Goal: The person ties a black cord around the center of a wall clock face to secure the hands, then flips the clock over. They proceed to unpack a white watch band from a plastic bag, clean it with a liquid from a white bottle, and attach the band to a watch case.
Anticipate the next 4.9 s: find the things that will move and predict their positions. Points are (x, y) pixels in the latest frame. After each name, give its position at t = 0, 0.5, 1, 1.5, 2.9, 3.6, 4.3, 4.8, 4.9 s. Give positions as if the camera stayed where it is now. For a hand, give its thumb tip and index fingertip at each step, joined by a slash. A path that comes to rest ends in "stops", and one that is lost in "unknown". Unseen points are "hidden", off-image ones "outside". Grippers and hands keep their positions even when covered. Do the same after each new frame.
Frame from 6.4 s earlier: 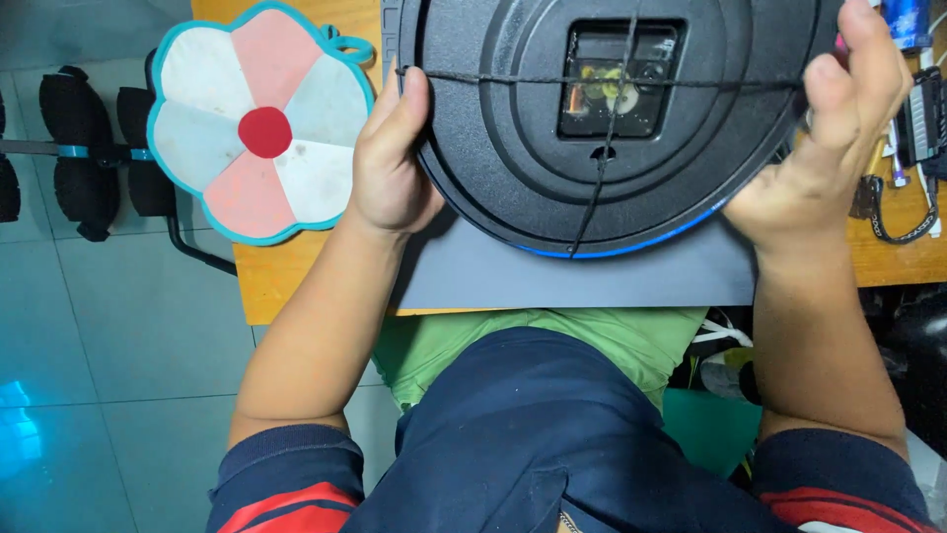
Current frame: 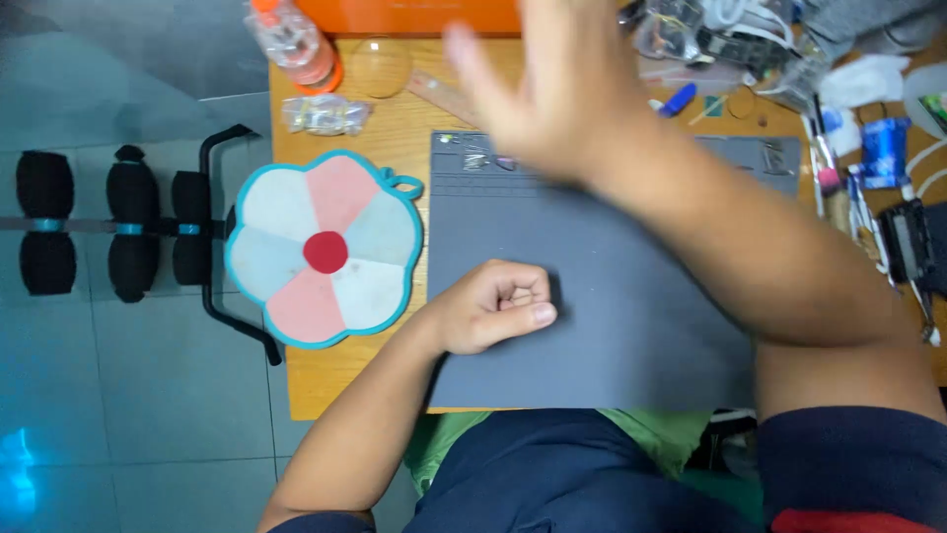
clear zip bag with blue writing: hidden hidden hidden hidden (659, 238) (560, 207) (594, 230) (604, 234) (615, 229)
white wristwatch: hidden hidden hidden hidden (622, 259) (591, 210) (625, 240) stops
black and red wristwatch: hidden hidden hidden hidden (685, 205) (519, 208) (552, 230) (564, 228) (567, 232)
left hand: (555, 313)/(525, 321) (654, 421)/(710, 394) (645, 404)/(696, 371) (643, 353)/(669, 373) (594, 238)/(633, 221) (581, 222)/(589, 197) (592, 252)/(580, 210) (593, 264)/(568, 217) (603, 264)/(569, 224)

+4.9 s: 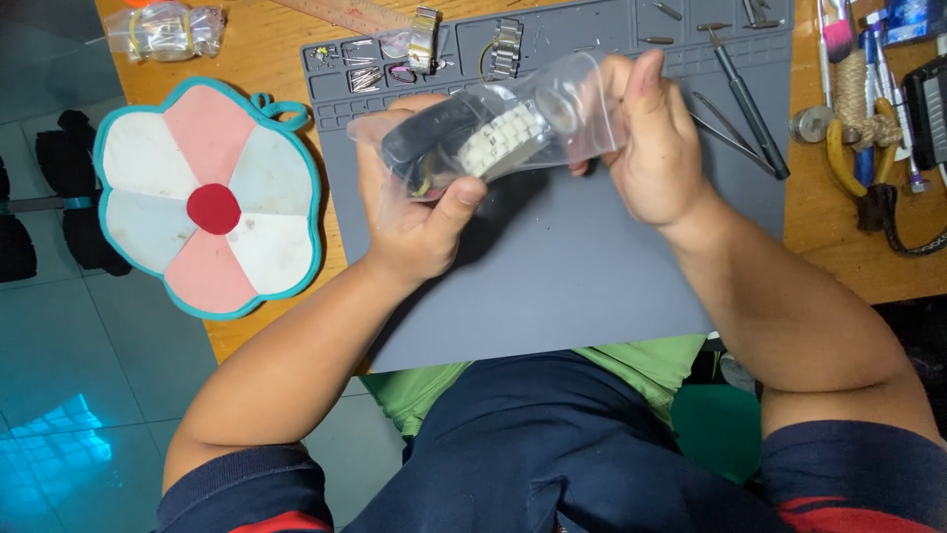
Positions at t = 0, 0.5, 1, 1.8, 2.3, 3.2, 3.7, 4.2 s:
clear zip bag with blue writing: (496, 130) (516, 152) (550, 152) (552, 129) (429, 110) (444, 112) (406, 146) (371, 166)
white wristwatch: (511, 136) (538, 155) (549, 155) (566, 169) (468, 128) (495, 116) (476, 140) (531, 180)
black and red wristwatch: (429, 144) (455, 138) (492, 126) (547, 108) (392, 96) (403, 116) (388, 155) (383, 174)
left hand: (470, 184)/(429, 131) (490, 144)/(489, 12) (575, 82)/(447, 129) (519, 121)/(537, 65) (340, 84)/(353, 78) (364, 110)/(367, 56) (316, 124)/(325, 128) (294, 117)/(299, 126)
right hand: (655, 59)/(578, 122) (593, 75)/(511, 131) (585, 87)/(527, 126) (573, 95)/(539, 118) (504, 196)/(510, 101) (603, 84)/(556, 96) (522, 157)/(506, 126) (559, 151)/(536, 147)

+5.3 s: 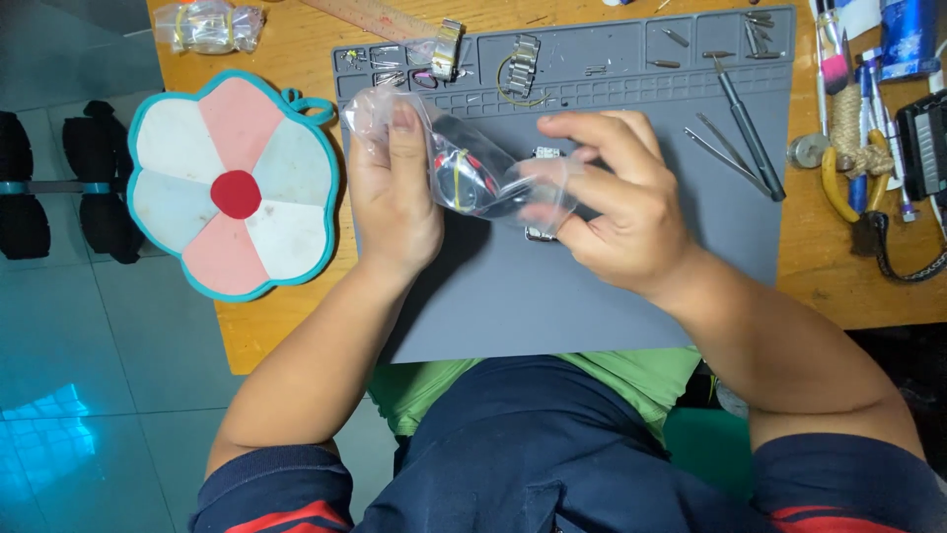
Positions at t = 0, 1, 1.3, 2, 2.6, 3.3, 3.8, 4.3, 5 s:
clear zip bag with blue writing: (459, 166) (364, 101) (420, 88) (439, 130) (519, 94) (577, 108) (578, 114) (550, 129) (575, 102)
black and red wristwatch: (466, 175) (621, 194) (617, 104) (614, 165) stops
left hand: (398, 114)/(419, 127) (283, 52)/(307, 41) (366, 101)/(362, 70) (362, 117)/(389, 84) (434, 108)/(402, 43) (469, 150)/(455, 109) (454, 121)/(444, 130) (416, 97)/(412, 104) (474, 132)/(473, 151)
right hand: (520, 196)/(521, 170) (651, 201)/(639, 204) (593, 157)/(620, 151) (556, 198)/(588, 74) (628, 97)/(676, 39) (741, 65)/(729, 48) (724, 63)/(711, 42) (703, 85)/(693, 67) (756, 39)/(726, 51)

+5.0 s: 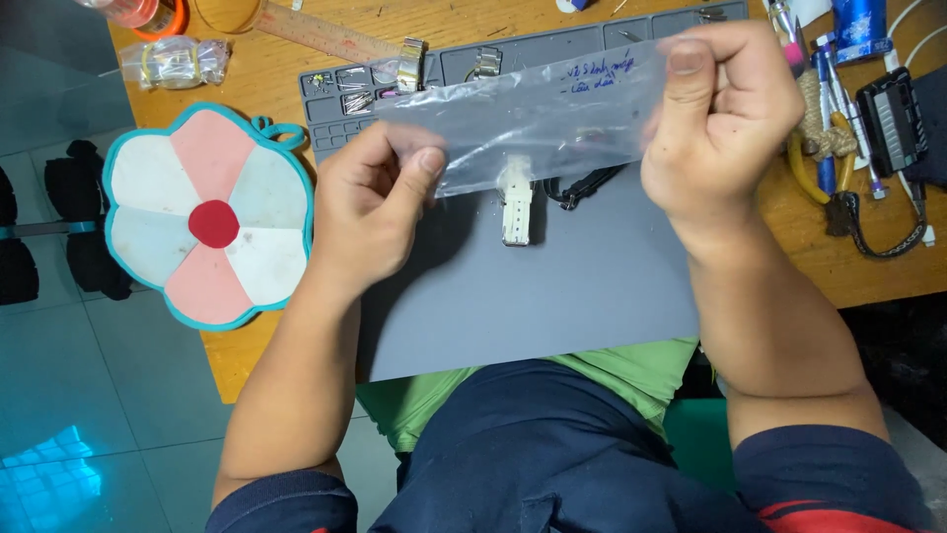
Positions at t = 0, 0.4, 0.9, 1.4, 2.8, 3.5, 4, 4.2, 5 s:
clear zip bag with blue writing: (530, 116) (548, 134) (526, 132) (504, 132) (563, 180) (567, 140) (495, 140) stops
white bottle with green label: hidden hidden hidden hidden hidden hidden (722, 127) (571, 242) (557, 246)
white cotton pad: hidden hidden hidden hidden hidden hidden outside (683, 109) (709, 101)
left hand: (435, 151)/(437, 169) (461, 199)/(455, 158) (423, 154)/(442, 163) (396, 145)/(420, 157) (460, 185)/(439, 230) (465, 177)/(426, 215) (518, 306)/(471, 119) (509, 319)/(526, 223) (494, 310)/(495, 262)
right hand: (692, 44)/(670, 56) (727, 29)/(705, 50) (680, 45)/(659, 59) (641, 69)/(634, 76) unknown

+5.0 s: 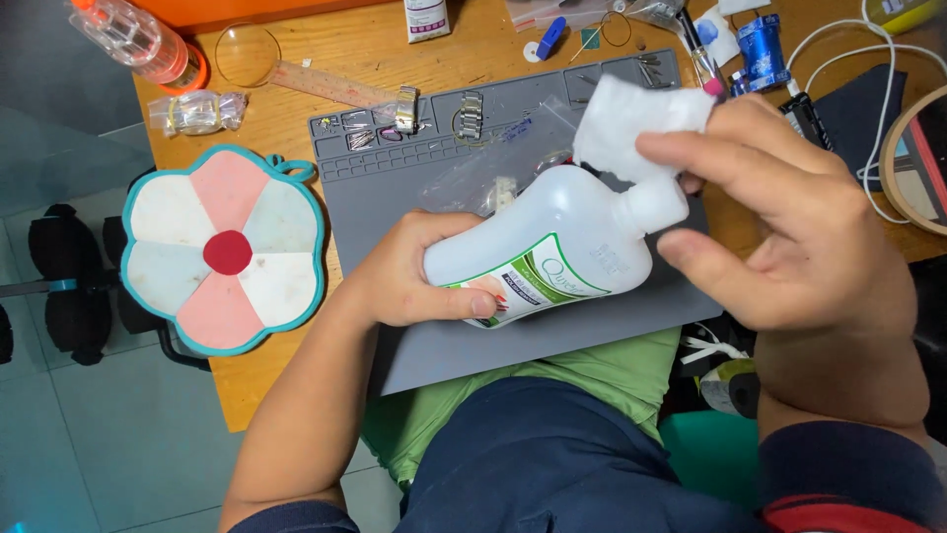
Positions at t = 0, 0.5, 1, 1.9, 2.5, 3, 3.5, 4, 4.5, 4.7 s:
white bottle with green label: (540, 252) (538, 312) (525, 298) (535, 224) (551, 243) (565, 224) (583, 213) (708, 196) (597, 234) (574, 244)
white cotton pad: (639, 126) (672, 250) (650, 204) (632, 195) (679, 176) (642, 133) (601, 114) (728, 68) (671, 146) (636, 223)
small white bottle cap: (660, 203) (661, 233) (662, 266) hidden hidden hidden hidden (614, 234) hidden hidden
left hand: (493, 308)/(489, 271) (462, 320)/(500, 314) (447, 296)/(476, 313) (472, 280)/(511, 243) (504, 291)/(522, 257) (512, 271)/(524, 259) (485, 247)/(546, 269) (460, 209)/(491, 231) (479, 225)/(489, 213) (533, 295)/(529, 208)
right hand: (663, 232)/(654, 143) (669, 315)/(668, 292) (682, 365)/(654, 228) (621, 259)/(624, 210) (664, 189)/(710, 170) (582, 320)/(675, 161) (606, 175)/(616, 115) (777, 130)/(785, 54) (589, 257)/(662, 181) (551, 284)/(609, 266)

